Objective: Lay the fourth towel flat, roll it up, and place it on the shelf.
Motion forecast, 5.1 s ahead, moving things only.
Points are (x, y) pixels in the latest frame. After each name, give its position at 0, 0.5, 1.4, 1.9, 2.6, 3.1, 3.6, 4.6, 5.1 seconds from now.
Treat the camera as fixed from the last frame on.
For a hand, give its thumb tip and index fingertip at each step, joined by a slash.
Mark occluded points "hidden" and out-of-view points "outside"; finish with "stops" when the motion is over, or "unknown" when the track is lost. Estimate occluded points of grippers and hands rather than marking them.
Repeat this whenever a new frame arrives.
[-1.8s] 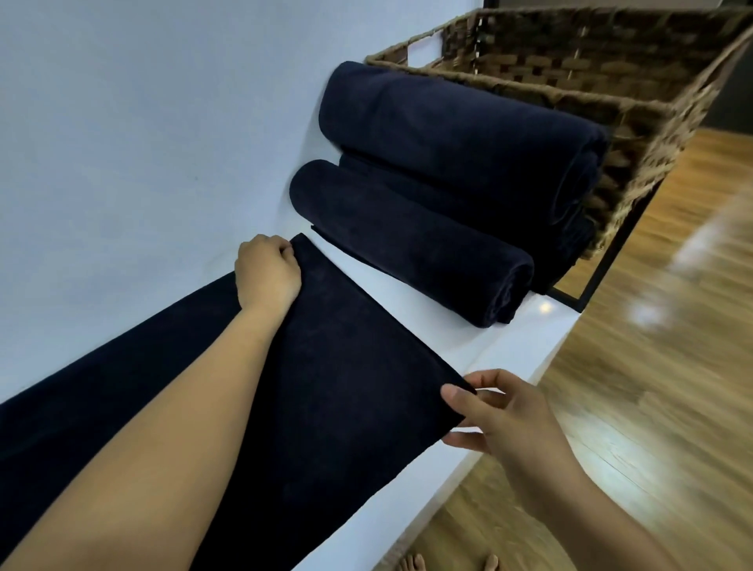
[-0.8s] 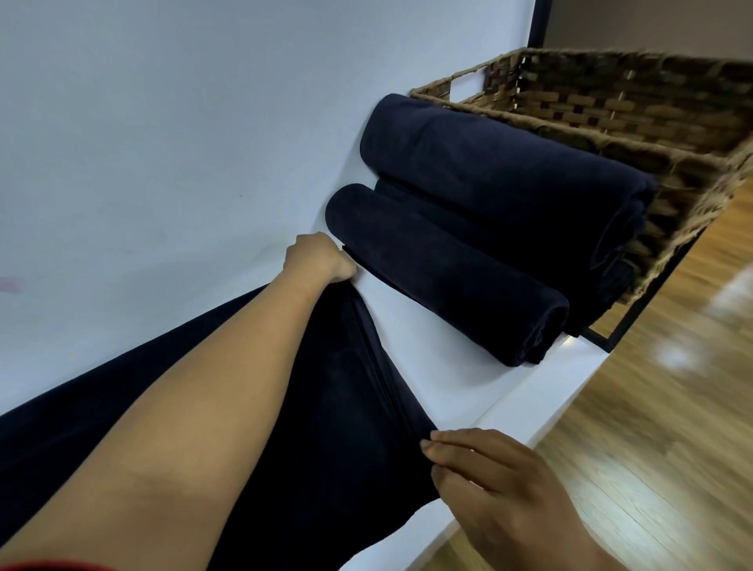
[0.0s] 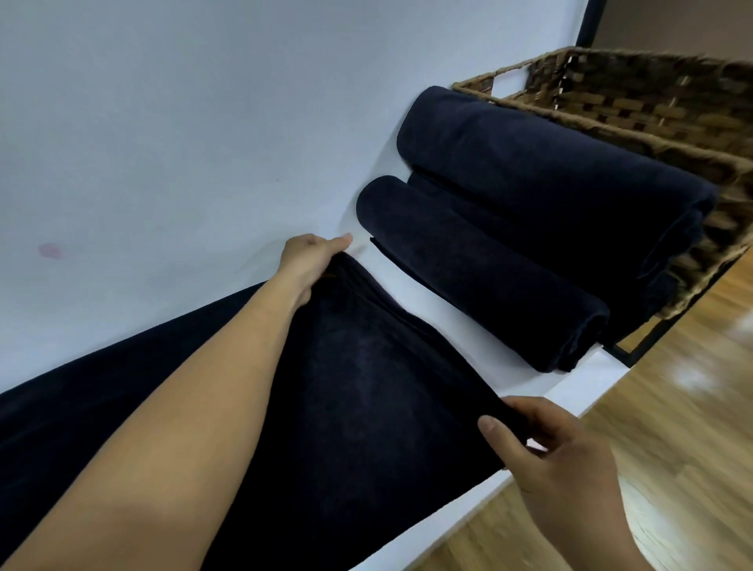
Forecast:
dark navy towel: (312, 418) (308, 409) (290, 415) (280, 415) (290, 411) (281, 414) (283, 406) (279, 393) (290, 403)
left hand: (350, 244)/(335, 250) (321, 254)/(342, 241) (332, 254)/(341, 254) (340, 283)/(367, 264) (357, 248)/(356, 251) (335, 272)/(341, 268) (351, 267)/(351, 266) (331, 271)/(347, 271) (327, 270)/(323, 261)
right hand: (478, 426)/(483, 416) (508, 424)/(491, 412) (481, 437)/(466, 437) (480, 436)/(448, 422) (487, 400)/(477, 394) (492, 434)/(455, 428) (476, 424)/(477, 430) (454, 424)/(462, 421) (473, 414)/(464, 396)

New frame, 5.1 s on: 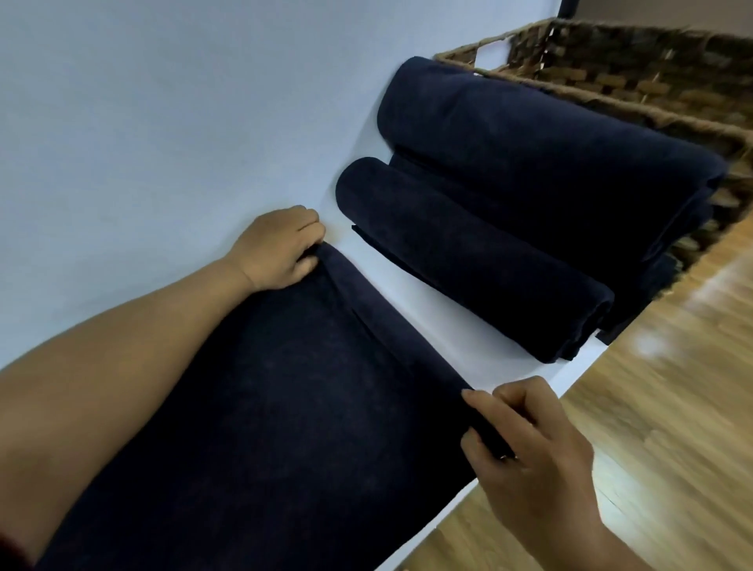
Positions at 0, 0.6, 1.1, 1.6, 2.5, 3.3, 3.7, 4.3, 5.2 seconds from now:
dark navy towel: (277, 412) (249, 450) (247, 447) (244, 434) (250, 442) (224, 450) (267, 418) (276, 434) (250, 423)
left hand: (308, 262)/(303, 251) (298, 264)/(302, 260) (312, 266)/(317, 236) (308, 269)/(338, 269) (286, 255)/(304, 255) (306, 267)/(353, 245) (311, 265)/(339, 270) (290, 271)/(317, 257) (316, 297)/(353, 283)
right hand: (478, 412)/(467, 393) (461, 446)/(446, 458) (434, 408)/(457, 405) (411, 402)/(427, 391) (475, 425)/(446, 440) (401, 443)/(413, 367) (422, 403)/(439, 333) (492, 395)/(446, 360) (384, 358)/(397, 291)

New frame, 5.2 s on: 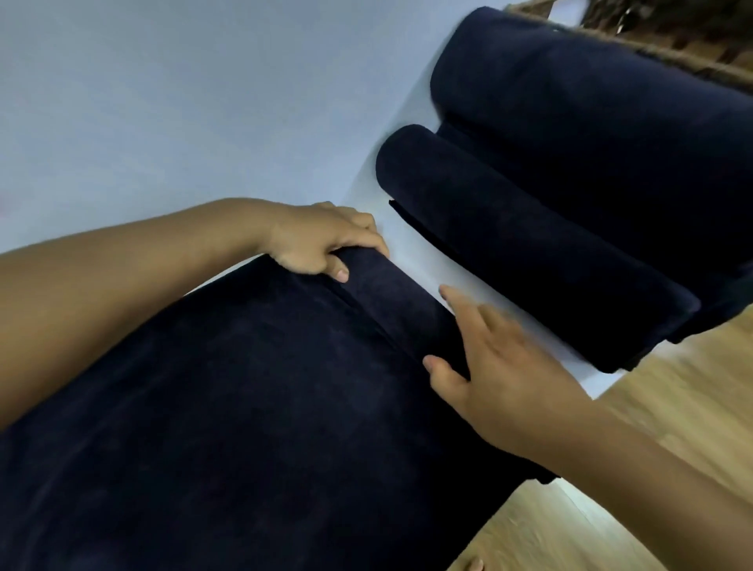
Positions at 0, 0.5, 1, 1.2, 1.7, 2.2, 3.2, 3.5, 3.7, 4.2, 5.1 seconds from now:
dark navy towel: (277, 406) (272, 431) (250, 441) (273, 435) (312, 391) (268, 429) (319, 394) (289, 429) (278, 440) (337, 387) (310, 404)
left hand: (348, 277)/(389, 265) (312, 289)/(347, 261) (323, 269)/(342, 265) (373, 293)/(377, 303) (422, 251)/(410, 269) (338, 304)/(373, 277) (387, 277)/(424, 259) (323, 329)/(357, 289) (293, 348)/(325, 305) (394, 267)/(408, 279) (306, 339)/(329, 291)
right hand: (426, 353)/(443, 280) (374, 406)/(409, 321) (380, 444)/(394, 415) (371, 412)/(391, 377) (419, 342)/(450, 293) (327, 411)/(354, 317) (440, 382)/(460, 317) (367, 461)/(404, 370) (348, 488)/(384, 384) (396, 384)/(429, 297) (314, 474)/(361, 365)

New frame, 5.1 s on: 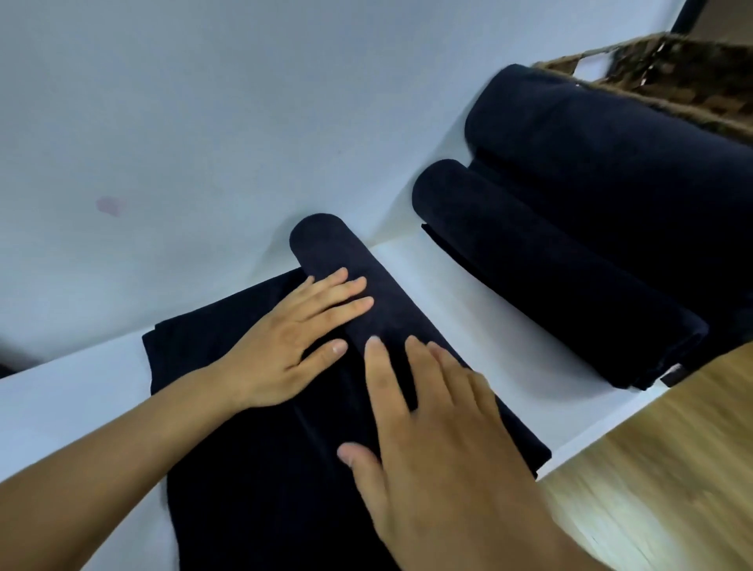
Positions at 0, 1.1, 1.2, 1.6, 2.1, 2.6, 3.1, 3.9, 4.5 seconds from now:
dark navy towel: (347, 389) (395, 366) (386, 367) (371, 368) (437, 345) (421, 337) (407, 354) (407, 338) (470, 307)
left hand: (345, 335)/(368, 295) (396, 287)/(427, 268) (379, 300)/(409, 273) (343, 326)/(368, 293) (437, 244)/(455, 224) (375, 296)/(388, 265) (394, 253)/(406, 244) (348, 282)/(375, 257) (451, 243)/(479, 224)
right hand: (350, 442)/(393, 359) (418, 368)/(442, 291) (405, 396)/(438, 313) (382, 375)/(425, 298) (462, 331)/(491, 272) (409, 426)/(432, 341) (403, 377)/(432, 285) (403, 386)/(430, 284) (471, 356)/(505, 264)

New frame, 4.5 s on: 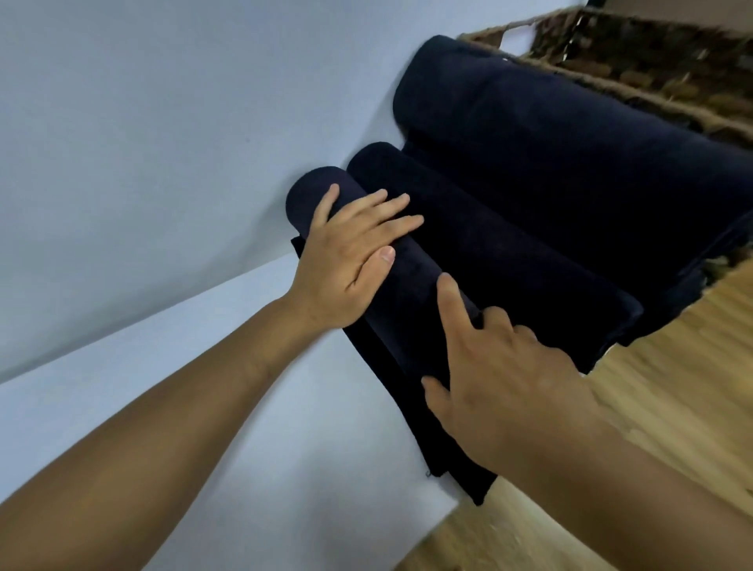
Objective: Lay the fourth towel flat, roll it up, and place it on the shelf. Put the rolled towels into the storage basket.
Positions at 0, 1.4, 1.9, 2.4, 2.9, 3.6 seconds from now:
dark navy towel: (412, 312) (417, 288) (427, 306) (450, 317) stops
rolled navy towel: (571, 153) (571, 153) (571, 153) (571, 153) (550, 166) (629, 106)
left hand: (385, 242)/(414, 217) (487, 200)/(454, 176) (469, 219)/(435, 177) (533, 212)/(505, 183) (560, 118)/(510, 145) (598, 7)/(588, 44)
right hand: (416, 368)/(443, 264) (455, 367)/(451, 288) (464, 379)/(474, 315) (677, 213)/outside (606, 290)/(664, 192) outside

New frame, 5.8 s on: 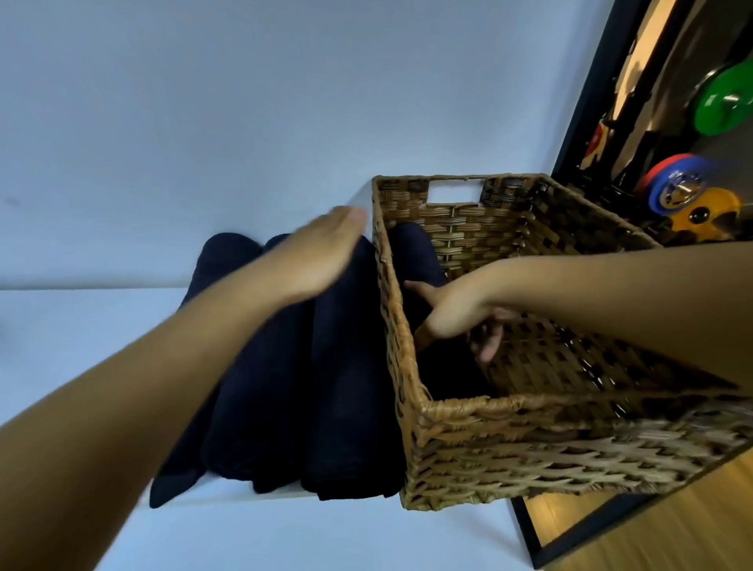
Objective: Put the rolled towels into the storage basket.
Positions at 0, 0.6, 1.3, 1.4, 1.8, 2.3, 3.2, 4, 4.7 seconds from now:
dark navy towel: (206, 347) (184, 357) (321, 169) (398, 160) (540, 262) (497, 311) (489, 304) (495, 311) (491, 304)
rolled navy towel: (433, 308) (436, 309) (438, 331) stops
rolled navy towel: (268, 371) (268, 371) (268, 371) (268, 371) (268, 371) (268, 371) (268, 371) (268, 371) (245, 362)
left hand: (356, 214)/(357, 216) (219, 338)/(215, 340) (292, 89)/(355, 122) (343, 82)/(416, 118) (436, 226)/(439, 240) (410, 235)/(424, 252) (417, 234)/(435, 248) (359, 232)/(358, 223) (262, 315)/(270, 326)
right hand: (398, 330)/(409, 282) (416, 337)/(405, 283) (356, 97)/(324, 160) (431, 84)/(385, 139) (524, 215)/(519, 234) (485, 302)/(508, 277) (466, 341)/(475, 329) (496, 362)/(489, 277) (459, 272)/(476, 248)

